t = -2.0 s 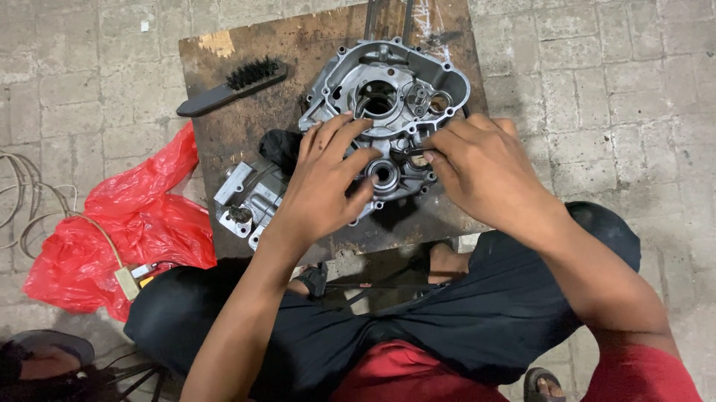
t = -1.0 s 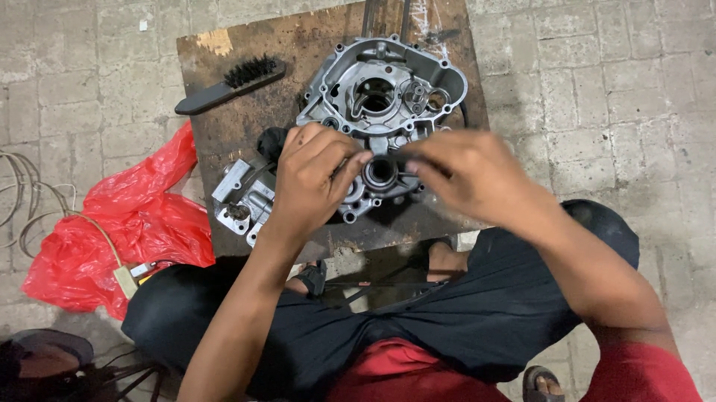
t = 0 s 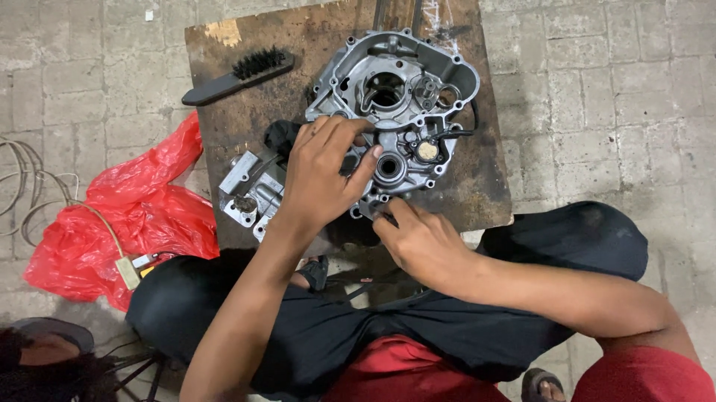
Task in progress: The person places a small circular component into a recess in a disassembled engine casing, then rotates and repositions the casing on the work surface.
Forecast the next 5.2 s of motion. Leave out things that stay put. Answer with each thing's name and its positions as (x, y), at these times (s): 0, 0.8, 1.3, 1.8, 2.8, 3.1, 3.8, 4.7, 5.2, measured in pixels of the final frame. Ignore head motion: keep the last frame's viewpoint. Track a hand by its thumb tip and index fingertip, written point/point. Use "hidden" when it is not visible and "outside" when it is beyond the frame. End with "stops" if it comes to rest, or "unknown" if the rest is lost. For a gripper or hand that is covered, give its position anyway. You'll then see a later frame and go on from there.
grey engine crankcase with long studs: (389, 116) (389, 116) (389, 116) (389, 116) (389, 116) (393, 115) (393, 118) (390, 98) (390, 90)
flat metal scraper blade: (377, 210) hidden hidden (406, 165) (475, 125) (464, 125) (465, 138) (449, 140) (446, 134)
left hand: (376, 147)/(371, 130) (379, 152)/(372, 130) (375, 146)/(370, 128) (399, 184)/(395, 158) (402, 193)/(405, 159) (398, 192)/(409, 169) (390, 198)/(409, 173) (360, 174)/(382, 142) (360, 150)/(382, 130)
right hand: (381, 226)/(385, 232) (377, 210)/(383, 215) (367, 199)/(378, 210) (403, 170)/(398, 169) (470, 147)/(473, 141) (463, 150)/(464, 141) (475, 153)/(470, 152) (434, 170)/(448, 162) (441, 145)/(449, 156)

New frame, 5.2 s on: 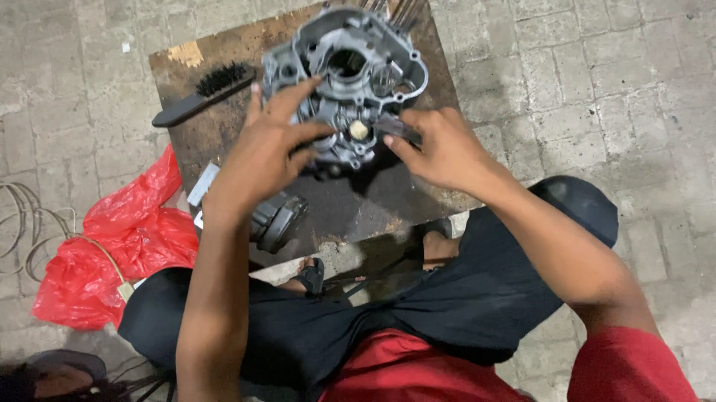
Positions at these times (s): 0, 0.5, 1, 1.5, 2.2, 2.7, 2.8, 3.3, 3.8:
flat metal scraper blade: (397, 130) (411, 136) (407, 93) (372, 108) (379, 141) (384, 164) (388, 162) (386, 151) (381, 152)
left hand: (316, 155)/(333, 133) (349, 156)/(338, 136) (347, 151)/(337, 144) (340, 172)/(333, 165) (342, 175)/(332, 159) (344, 168)/(328, 158) (343, 169)/(329, 160) (346, 167)/(337, 160) (347, 170)/(339, 157)
right hand: (394, 140)/(403, 150) (418, 166)/(411, 146) (436, 75)/(412, 94) (387, 104)/(350, 99) (412, 141)/(397, 110) (398, 174)/(412, 195) (401, 159)/(413, 182) (393, 158)/(391, 179) (388, 172)/(391, 193)

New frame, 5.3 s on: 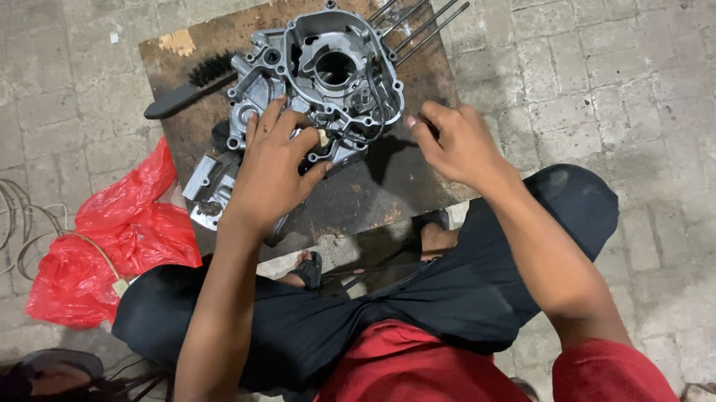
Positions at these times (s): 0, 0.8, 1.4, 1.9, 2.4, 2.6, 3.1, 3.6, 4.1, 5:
grey engine crankcase with long studs: (315, 93) (308, 90) (346, 105) (371, 86) (378, 56) (361, 41) (301, 33) (272, 50) (299, 36) (292, 42)
flat metal scraper blade: hidden (398, 68) (452, 79) (480, 22) hidden hidden hidden hidden (383, 115) (378, 109)
left hand: (328, 164)/(314, 151) (345, 190)/(319, 141) (326, 178)/(391, 138) (393, 194)/(409, 135) (340, 130)/(328, 80) (340, 141)/(331, 89) (351, 129)/(343, 80) (293, 143)/(283, 154) (315, 90)/(277, 18) (316, 97)/(284, 48)
right hand: (416, 121)/(430, 140) (377, 94)/(377, 89) (425, 110)/(433, 104) (442, 52)/(454, 51) outside outside (308, 30)/outside (266, 86)/outside (384, 124)/(382, 144) (380, 123)/(378, 115)

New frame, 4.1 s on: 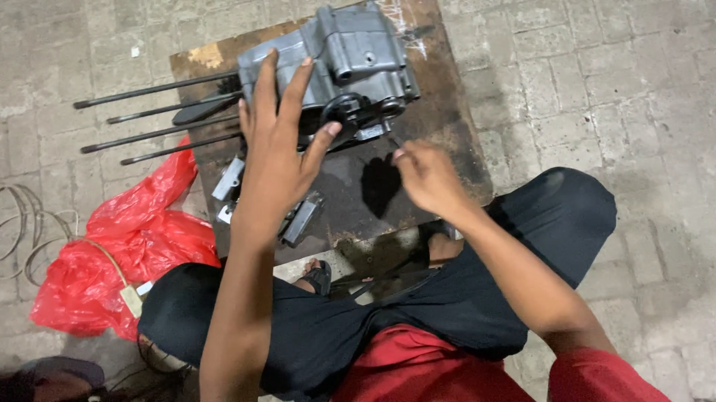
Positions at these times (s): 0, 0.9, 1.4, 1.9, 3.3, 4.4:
flat metal scraper blade: (396, 143) (391, 137) (387, 133) (376, 143) (379, 148) (390, 141)
left hand: (338, 123)/(308, 60) (339, 130)/(312, 86) (337, 128)/(315, 85) (336, 129)/(311, 86) (343, 141)/(308, 91) (342, 139)/(307, 88)
right hand: (398, 152)/(394, 170) (393, 150)/(390, 143) (403, 127)/(380, 162) (371, 155)/(370, 150) (384, 140)/(363, 168) (393, 159)/(392, 147)

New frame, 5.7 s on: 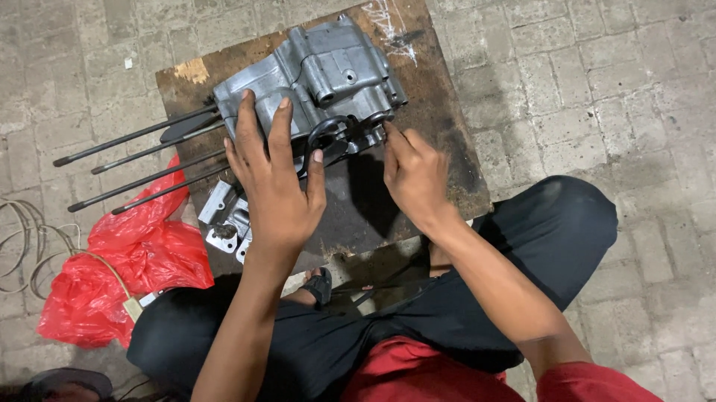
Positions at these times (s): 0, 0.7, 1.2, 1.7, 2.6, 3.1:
flat metal scraper blade: (383, 131) (385, 143) (395, 150) (378, 175) (375, 143) (372, 146)
left hand: (313, 148)/(288, 102) (311, 148)/(284, 102) (330, 155)/(283, 102) (371, 186)/(356, 153) (339, 173)/(336, 176) (333, 183)/(333, 185)
right hand: (396, 142)/(384, 123) (380, 134)/(377, 155) (391, 138)/(383, 140) (377, 171)/(372, 179) (384, 148)/(377, 152) (366, 156)/(369, 158)

